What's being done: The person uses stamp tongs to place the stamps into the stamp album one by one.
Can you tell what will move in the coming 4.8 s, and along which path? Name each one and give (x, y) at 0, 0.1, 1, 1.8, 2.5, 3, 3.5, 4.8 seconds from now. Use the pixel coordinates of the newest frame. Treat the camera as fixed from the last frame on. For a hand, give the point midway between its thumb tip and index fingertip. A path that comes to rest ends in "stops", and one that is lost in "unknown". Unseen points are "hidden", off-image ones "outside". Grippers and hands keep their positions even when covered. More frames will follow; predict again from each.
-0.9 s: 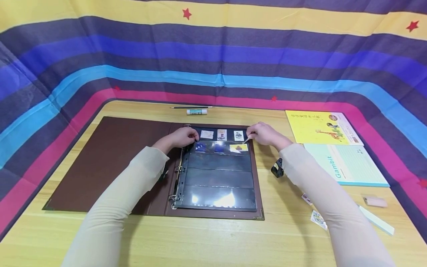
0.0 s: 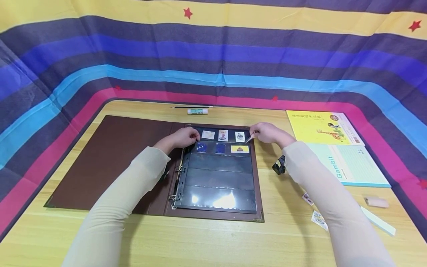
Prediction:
metal stamp tongs: (250, 139) (250, 138) (294, 166) (328, 192) (316, 190) (313, 188) (278, 151) (211, 150)
blue picture stamp with white border: (308, 199) (308, 199) (308, 199) (308, 199) (304, 197) (303, 197) (265, 159) (201, 157)
left hand: (195, 140) (195, 140) (195, 160) (194, 159) (194, 159) (193, 157) stops
right hand: (253, 136) (254, 135) (299, 168) (334, 195) (322, 192) (321, 190) (284, 152) (212, 148)

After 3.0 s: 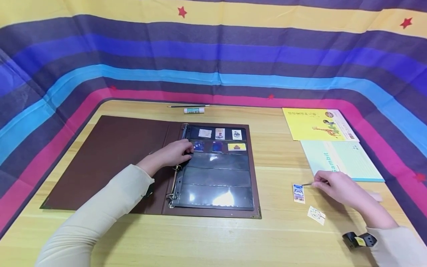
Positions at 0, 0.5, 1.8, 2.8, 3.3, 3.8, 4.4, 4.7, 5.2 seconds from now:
metal stamp tongs: (309, 185) (274, 148) (208, 148) (209, 149) (244, 153) (314, 185) (322, 200) (318, 193) (315, 190)
blue picture stamp with white border: (299, 193) (261, 157) (198, 156) (196, 160) stops
white stamp with tree drawing: (316, 215) (316, 215) (316, 215) (316, 215) (316, 215) (316, 215) (315, 213) (309, 201) (309, 201)
right hand: (316, 186) (280, 149) (209, 147) (211, 147) (251, 151) (320, 189) (325, 206) (322, 199) (322, 194)

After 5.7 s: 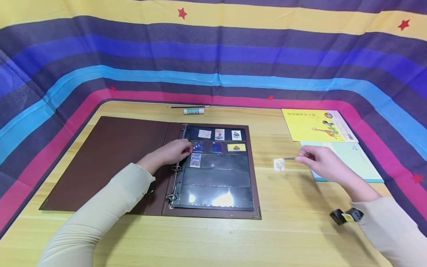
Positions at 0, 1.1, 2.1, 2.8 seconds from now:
metal stamp tongs: (292, 158) (233, 152) (232, 152) (264, 139)
white stamp with tree drawing: (279, 165) (224, 158) (225, 163) (225, 163)
right hand: (300, 161) (238, 153) (235, 149) (269, 141)

